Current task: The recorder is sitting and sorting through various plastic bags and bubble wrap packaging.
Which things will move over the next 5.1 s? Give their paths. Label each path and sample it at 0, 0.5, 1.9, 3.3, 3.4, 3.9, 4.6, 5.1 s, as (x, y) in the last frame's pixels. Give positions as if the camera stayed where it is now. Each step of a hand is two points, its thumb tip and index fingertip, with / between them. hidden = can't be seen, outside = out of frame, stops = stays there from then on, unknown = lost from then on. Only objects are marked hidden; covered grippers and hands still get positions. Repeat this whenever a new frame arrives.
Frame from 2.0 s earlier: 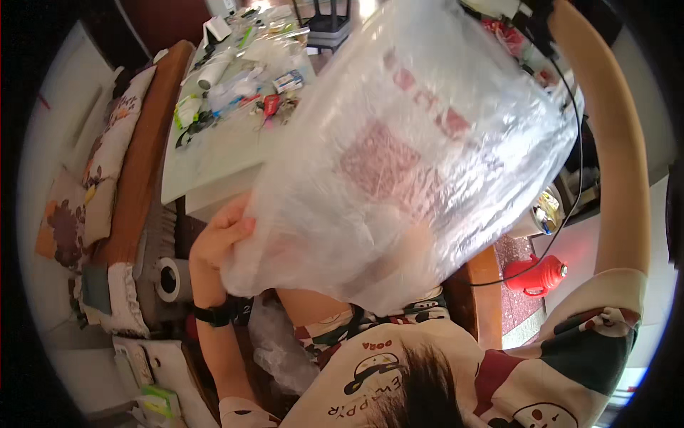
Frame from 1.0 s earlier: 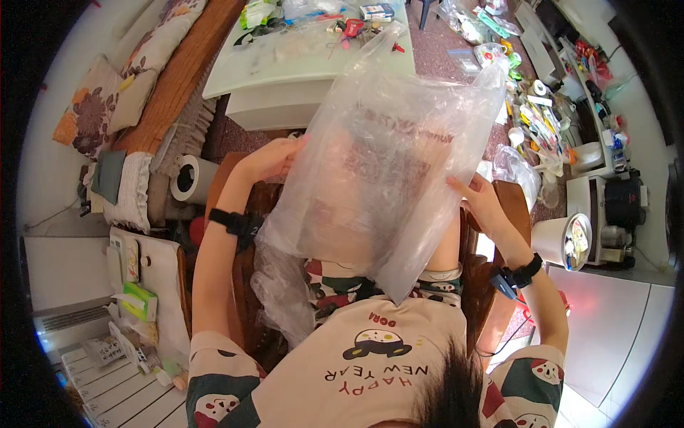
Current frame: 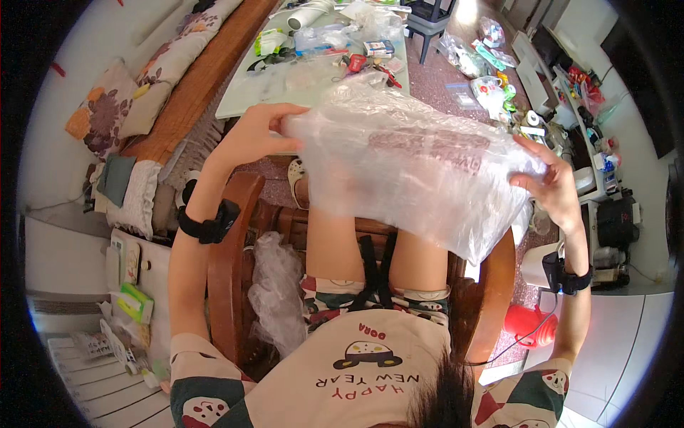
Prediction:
translucent plastic bag with maroon print: (411, 160) (422, 131) (378, 197) (390, 149) (371, 178) (366, 174) (378, 181) (376, 188)
left hand: (297, 144)/(308, 112) (291, 102)/(300, 103) (374, 203)/(371, 162) (358, 137)/(366, 146) (349, 139)/(361, 150) (315, 124)/(347, 136) (344, 157)/(347, 135) (356, 161)/(353, 124)
right hand: (515, 178)/(519, 141) (560, 137)/(564, 125) (397, 195)/(393, 160) (434, 86)/(411, 53) (428, 128)/(387, 102) (385, 231)/(356, 193) (410, 167)/(440, 138) (394, 167)/(411, 112)

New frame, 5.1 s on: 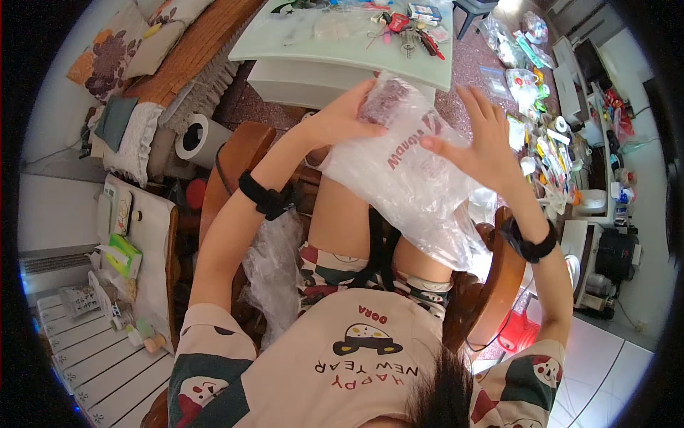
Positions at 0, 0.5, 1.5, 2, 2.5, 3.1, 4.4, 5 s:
translucent plastic bag with maroon print: (406, 166) (426, 184) (399, 118) (378, 118) (375, 121) (377, 139) (365, 133) (369, 139)
left hand: (389, 131)/(391, 88) (375, 171)/(379, 148) (369, 107)/(373, 104) (370, 98)/(368, 97) (388, 89)/(370, 93) (363, 84)/(374, 89) (351, 103)/(363, 102) (359, 115)/(367, 118)
right hand: (432, 146)/(462, 90) (421, 141)/(422, 124) (440, 129)/(443, 124) (416, 149)/(422, 90) (381, 157)/(411, 99) (371, 157)/(369, 148) (377, 178)/(382, 155) (420, 183)/(405, 135)

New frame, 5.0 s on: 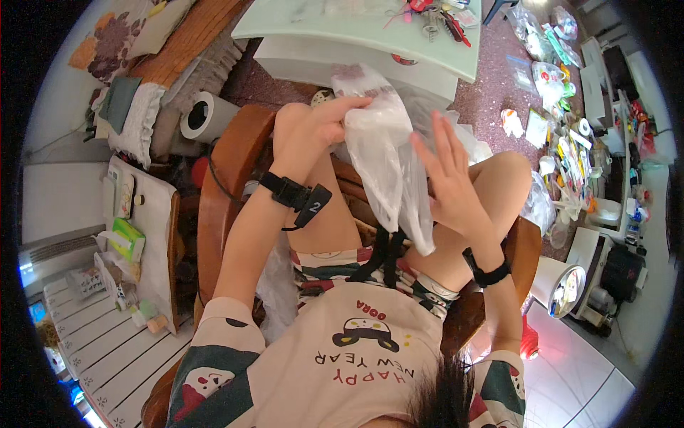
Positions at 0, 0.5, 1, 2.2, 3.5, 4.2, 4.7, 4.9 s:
translucent plastic bag with maroon print: (379, 128) (391, 110) (404, 111) (413, 123) (391, 136) (390, 119) (389, 134) (384, 142)
left hand: (369, 101)/(378, 105) (395, 110)/(394, 104) (415, 131)/(409, 113) (393, 164)/(399, 115) (396, 129)/(371, 122) (387, 107)/(390, 107) (365, 92)/(390, 108) (358, 103)/(379, 111)
right hand: (430, 186)/(416, 135) (387, 168)/(395, 155) (393, 148)/(419, 131) (436, 125)/(431, 112) (404, 144)/(402, 142) (380, 173)/(384, 141) (382, 172)/(385, 154) (381, 178)/(381, 163)

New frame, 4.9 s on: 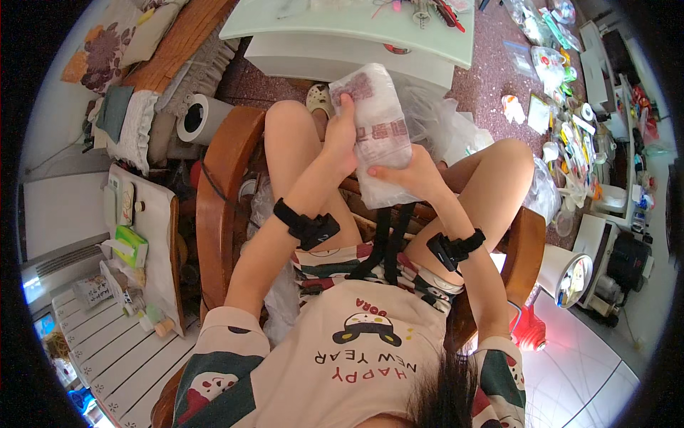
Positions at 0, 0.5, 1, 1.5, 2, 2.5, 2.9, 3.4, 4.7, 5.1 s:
translucent plastic bag with maroon print: (377, 134) (371, 137) (482, 117) (526, 113) (518, 100) (408, 93) (387, 122) (407, 142) (359, 154) (357, 145)
large translucent bag with black print: (423, 118) (423, 118) (423, 118) (390, 118) (399, 115) (385, 114) (360, 120) (364, 117) (387, 110) (389, 111)
left hand: (348, 95)/(371, 103) (344, 96)/(359, 99) (396, 85)/(401, 93) (435, 144)/(416, 122) (414, 127)/(405, 139) (366, 90)/(356, 99) (335, 73)/(343, 79) (364, 119)/(371, 105) (343, 98)/(332, 87) (346, 92)/(331, 73)
right hand: (375, 172)/(376, 156) (368, 183)/(369, 165) (466, 141)/(474, 126) (494, 134)/(511, 130) (493, 132)/(510, 126) (439, 154)/(440, 117) (445, 170)/(421, 132) (441, 153)/(428, 141) (367, 167)/(380, 150) (367, 146)/(398, 141)

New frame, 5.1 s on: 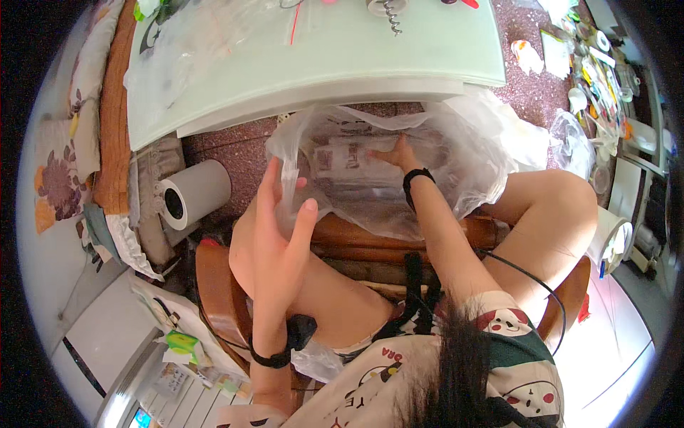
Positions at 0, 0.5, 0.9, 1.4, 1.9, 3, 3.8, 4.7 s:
translucent plastic bag with maroon print: (358, 158) (359, 160) (371, 158) (368, 165) (366, 180) stops
clear plastic bag with bright red print: hidden hidden hidden hidden hidden (541, 233) (526, 218) (658, 194)
left hand: (311, 203)/(278, 166) (310, 220)/(276, 182) (311, 225)/(288, 191) (314, 222)/(293, 179) (305, 223)/(268, 181) (339, 259)/(311, 224) (376, 271)/(358, 234) (528, 282)/(556, 244)
right hand: (370, 158)/(403, 134) (388, 152)/(393, 134) (394, 182)/(371, 164) (375, 183)/(357, 159) (368, 169)/(376, 154) (559, 251)/(561, 244) (522, 228)/(539, 228) (649, 213)/(650, 197)

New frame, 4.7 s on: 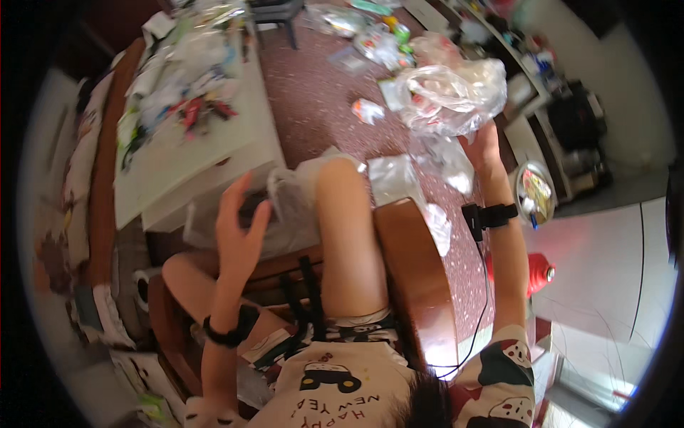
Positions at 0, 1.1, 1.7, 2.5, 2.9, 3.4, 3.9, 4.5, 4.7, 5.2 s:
clear plastic bag with bright red print: (449, 94) (251, 162) (283, 146) (297, 182) (326, 162) (325, 154) (320, 189) (310, 289) (317, 243) (316, 234)
left hand: (266, 207)/(248, 174) (180, 208)/(194, 208) (251, 214)/(241, 214) (209, 193)/(189, 193) (294, 180)/(268, 163) (277, 198)/(279, 186) (261, 202)/(256, 185) (260, 258)/(259, 238) (249, 235)/(238, 222) (230, 231)/(218, 222)
right hand: (465, 117)/(460, 107) (302, 93)/(317, 108) (382, 82)/(372, 89) (424, 150)/(439, 142) (424, 151)/(428, 160) (477, 142)/(469, 151) (435, 209)/(446, 191) (254, 113)/(274, 126) (296, 71)/(295, 76) (367, 22)/(352, 30)

